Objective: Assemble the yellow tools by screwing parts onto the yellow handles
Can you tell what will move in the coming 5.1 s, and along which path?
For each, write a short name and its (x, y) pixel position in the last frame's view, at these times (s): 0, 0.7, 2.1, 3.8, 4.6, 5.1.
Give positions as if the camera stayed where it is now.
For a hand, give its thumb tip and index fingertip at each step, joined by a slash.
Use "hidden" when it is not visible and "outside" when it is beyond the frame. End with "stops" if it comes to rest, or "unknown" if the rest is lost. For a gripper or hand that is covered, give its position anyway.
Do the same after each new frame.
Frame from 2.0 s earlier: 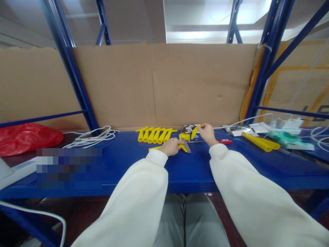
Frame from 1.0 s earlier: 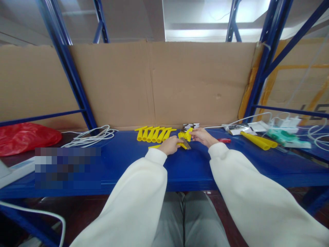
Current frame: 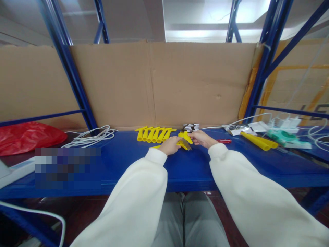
yellow clamp plate: (188, 138) (185, 143) (186, 144) (187, 146) stops
left hand: (180, 147)/(184, 140) (179, 146)/(182, 142) (182, 147)/(187, 142) (182, 149)/(186, 145) stops
right hand: (185, 135)/(190, 136) (183, 138)/(187, 139) (183, 138)/(186, 138) (190, 137)/(189, 138) (186, 141)/(185, 143) (186, 140)/(184, 141)

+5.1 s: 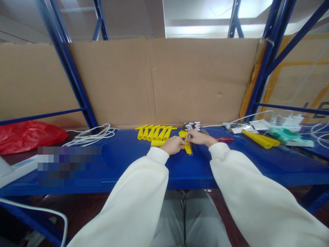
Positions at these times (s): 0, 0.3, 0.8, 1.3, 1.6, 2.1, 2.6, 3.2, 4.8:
yellow scraper handle with blade: (171, 145) (171, 144) (171, 143) (171, 143) (171, 144) (168, 136) (170, 140) (171, 142) hidden
yellow clamp plate: (188, 146) (188, 146) (189, 143) (188, 142) (188, 142) (178, 127) (181, 132) (182, 137) hidden
left hand: (183, 148)/(188, 145) (183, 147)/(188, 144) (184, 144)/(189, 140) (183, 143)/(187, 135) (182, 142)/(186, 139) (177, 131)/(178, 128) (180, 136)/(179, 136) (180, 143)/(180, 144) unknown
right hand: (186, 139)/(185, 139) (187, 139)/(184, 134) (187, 135)/(185, 131) (186, 139)/(183, 136) (185, 138)/(184, 136) (201, 134)/(196, 135) (198, 134)/(195, 135) (196, 136)/(196, 137) (179, 137)/(183, 136)

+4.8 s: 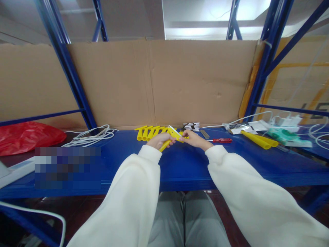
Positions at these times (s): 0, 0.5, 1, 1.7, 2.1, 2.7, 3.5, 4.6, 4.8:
yellow scraper handle with blade: hidden hidden (163, 142) (164, 149) (164, 150) (166, 152) (166, 152) (163, 151) (163, 151)
yellow clamp plate: hidden hidden (170, 127) (169, 135) (171, 135) (173, 136) (173, 136) (168, 134) (168, 134)
red-handled screwdriver: (213, 141) (213, 141) (211, 140) (213, 140) (211, 135) (208, 135) (206, 136) (201, 139) (202, 139)
right hand: (178, 138)/(183, 137) (183, 131)/(185, 133) (208, 139)/(211, 140) (211, 141)/(214, 141) (209, 136)/(209, 135) (207, 135)/(207, 134) (207, 136)/(206, 136) (203, 141)/(204, 139) (201, 140)/(203, 139)

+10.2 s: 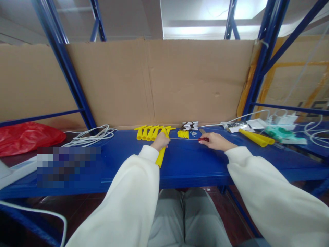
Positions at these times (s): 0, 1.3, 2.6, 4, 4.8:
yellow scraper handle with blade: (162, 150) (162, 150) (166, 149) (167, 139) (167, 141)
yellow clamp plate: (167, 133) (167, 133) (172, 133) (182, 134) (181, 136)
red-handled screwdriver: (198, 139) (198, 140) (200, 140) (202, 139) (214, 139)
left hand: (167, 141)/(170, 141) (167, 141)/(171, 140) (173, 138)/(170, 133) (175, 137)/(181, 133) (172, 141)/(179, 136)
right hand: (200, 141)/(200, 141) (200, 142)/(200, 140) (200, 142)/(201, 142) (202, 140)/(200, 138) (194, 133)/(192, 134)

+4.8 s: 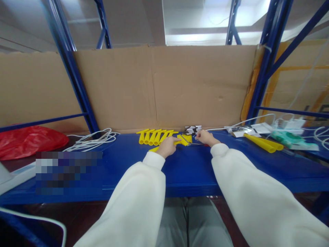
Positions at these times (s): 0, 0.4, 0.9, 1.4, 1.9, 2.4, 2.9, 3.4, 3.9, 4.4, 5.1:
yellow clamp plate: (184, 141) (184, 142) (185, 142) (185, 143) (185, 146) (185, 147) (185, 147) (185, 148) (186, 147) (187, 142) (181, 128)
left hand: (175, 145)/(181, 140) (175, 145)/(182, 141) (176, 146)/(183, 141) (176, 146)/(183, 141) (176, 147)/(182, 143) (176, 146)/(182, 142) (175, 147)/(182, 143) (176, 147)/(183, 144) (177, 147)/(184, 144) (178, 145)/(187, 141) (182, 134)/(181, 124)
right hand: (197, 137)/(196, 139) (198, 139)/(197, 142) (198, 139)/(197, 141) (193, 139)/(192, 142) (186, 143)/(185, 145) (186, 143)/(184, 146) (185, 144)/(184, 147) (186, 145)/(185, 148) (184, 145)/(185, 142) (185, 140)/(185, 136) (202, 137)/(198, 136)

